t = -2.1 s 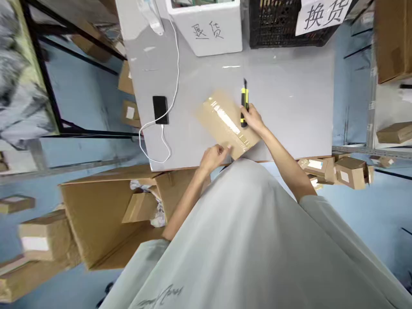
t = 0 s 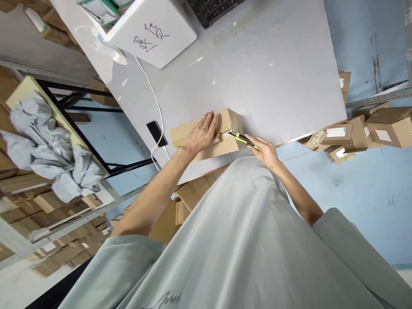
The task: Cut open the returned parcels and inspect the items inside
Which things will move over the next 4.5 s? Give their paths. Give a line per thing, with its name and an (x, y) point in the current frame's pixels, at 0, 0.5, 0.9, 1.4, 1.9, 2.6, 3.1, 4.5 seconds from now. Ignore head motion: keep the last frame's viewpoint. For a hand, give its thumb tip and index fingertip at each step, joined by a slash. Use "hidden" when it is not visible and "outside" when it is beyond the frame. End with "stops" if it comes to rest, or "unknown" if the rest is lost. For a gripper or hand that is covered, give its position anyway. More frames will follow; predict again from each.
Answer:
small taped cardboard box: (207, 136) (207, 136) (208, 136) (213, 138) (215, 141) (212, 144) (211, 144) (175, 158)
yellow and black utility knife: (245, 140) (245, 133) (247, 133) (249, 131) (261, 141) (256, 137) (253, 135) (278, 124)
left hand: (217, 134)/(217, 115) (220, 135)/(219, 116) (219, 135)/(218, 117) (215, 135)/(215, 115) (227, 136)/(226, 125) (243, 152)/(229, 134) (243, 153)/(229, 135) (196, 163)/(190, 154)
right hand: (249, 146)/(243, 135) (252, 138)/(238, 132) (256, 137)/(242, 133) (259, 137)/(246, 126) (258, 147)/(258, 142) (253, 144)/(251, 132) (251, 141)/(247, 131) (229, 139)/(232, 109)

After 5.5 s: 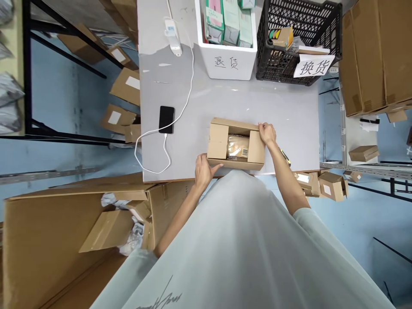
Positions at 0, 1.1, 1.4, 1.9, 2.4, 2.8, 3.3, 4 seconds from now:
tan packet with green and pink label: (238, 147) (238, 147) (239, 147) (240, 148) (241, 148) (193, 145) (182, 144) (195, 149)
clear plastic sleeve: (238, 147) (238, 147) (237, 147) (239, 148) (242, 149) (201, 147) (187, 144) (195, 149)
left hand: (224, 162)/(209, 153) (216, 152)/(219, 143) (229, 146)/(221, 139) (236, 149)/(230, 146) unknown
right hand: (260, 123)/(261, 127) (263, 153)/(261, 147) (247, 148)/(249, 144) (244, 150)/(245, 149) (254, 152)/(256, 150) (217, 145)/(218, 137) (208, 136)/(212, 133) (282, 147)/(286, 145)

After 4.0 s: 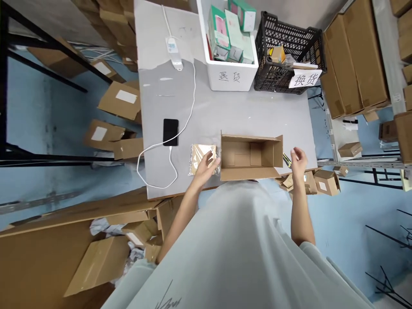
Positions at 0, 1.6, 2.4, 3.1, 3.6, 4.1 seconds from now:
small taped cardboard box: (251, 157) (250, 153) (246, 150) (285, 153) (314, 141) (315, 138)
left hand: (220, 160)/(214, 152) (238, 172)/(225, 157) (227, 150)/(220, 143) (264, 144)/(259, 134) (302, 129)/(297, 121) (303, 126)/(296, 116)
right hand: (291, 148)/(293, 146) (268, 134)/(266, 136) (266, 151)/(268, 144) (306, 162)/(308, 159) (325, 155)/(322, 155) (324, 151)/(323, 151)

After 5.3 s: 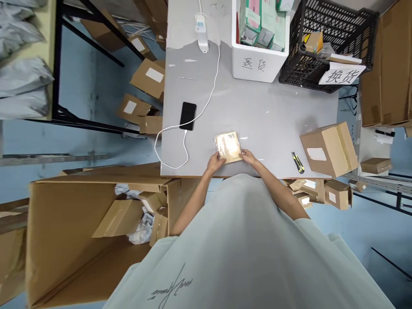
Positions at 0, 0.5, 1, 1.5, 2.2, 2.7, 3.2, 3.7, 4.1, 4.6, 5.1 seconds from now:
tan packet with green and pink label: (229, 147) (255, 153) (262, 156) (274, 162) (269, 155) (268, 154) (270, 153) (276, 155) (278, 160) (272, 155) (271, 155)
clear plastic sleeve: (229, 147) (255, 153) (261, 156) (272, 161) (265, 154) (264, 154) (267, 152) (273, 154) (275, 158) (270, 155) (272, 156)
right hand: (238, 155)/(238, 151) (260, 163)/(260, 162) (264, 160)/(262, 158) (284, 151)/(273, 157) (288, 164)/(283, 144) (288, 160)/(276, 151) (277, 160)/(284, 143) (263, 158)/(260, 154) (273, 153)/(272, 158) (282, 153)/(281, 150) (299, 143)/(294, 148)

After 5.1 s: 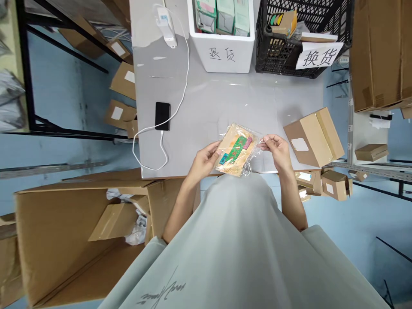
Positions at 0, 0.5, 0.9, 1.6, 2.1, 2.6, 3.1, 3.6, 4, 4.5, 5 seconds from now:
tan packet with green and pink label: (236, 150) (227, 157) (228, 162) (230, 170) (271, 136) (266, 146) (270, 144) stops
clear plastic sleeve: (241, 151) (235, 156) (237, 171) (206, 174) (196, 143) (223, 144) (258, 138) (292, 140) (369, 160) (293, 140) (265, 137)
left hand: (224, 151)/(225, 142) (214, 149)/(217, 143) (216, 155)/(219, 147) (205, 162)/(209, 156) (191, 151)/(190, 147) (216, 150)/(212, 147) (230, 145)/(225, 146) (249, 132)/(244, 130) (288, 139)/(288, 138) (239, 142)/(233, 136) unknown
right hand: (262, 135)/(263, 141) (292, 115)/(287, 121) (264, 145)/(256, 142) (245, 165)/(250, 166) (276, 145)/(282, 150) (262, 152)/(264, 156) (257, 140)/(259, 142) (277, 142)/(275, 142) (312, 159)/(308, 156) (278, 147)/(278, 144) (245, 157)/(248, 155)

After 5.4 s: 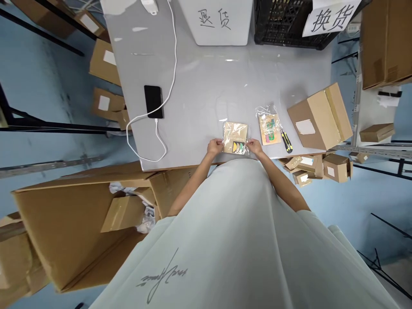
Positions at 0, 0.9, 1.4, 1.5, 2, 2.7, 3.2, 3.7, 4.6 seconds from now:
wrapped brown packet with yellow and teal pattern: (235, 138) (244, 123) (247, 145) (240, 149) (251, 121) (259, 121) (254, 127) (253, 127) (244, 134)
left hand: (227, 146)/(223, 143) (229, 136)/(224, 127) (235, 131)/(235, 118) (239, 123)/(236, 111) (229, 143)/(230, 124) (247, 149)/(238, 125) (248, 150)/(237, 123) unknown
right hand: (245, 144)/(247, 145) (261, 134)/(267, 131) (260, 135)/(259, 122) (256, 150)/(253, 145) (268, 133)/(267, 135) (232, 133)/(230, 122) (227, 136)/(227, 130) (242, 123)/(241, 127) (257, 125)/(257, 130)

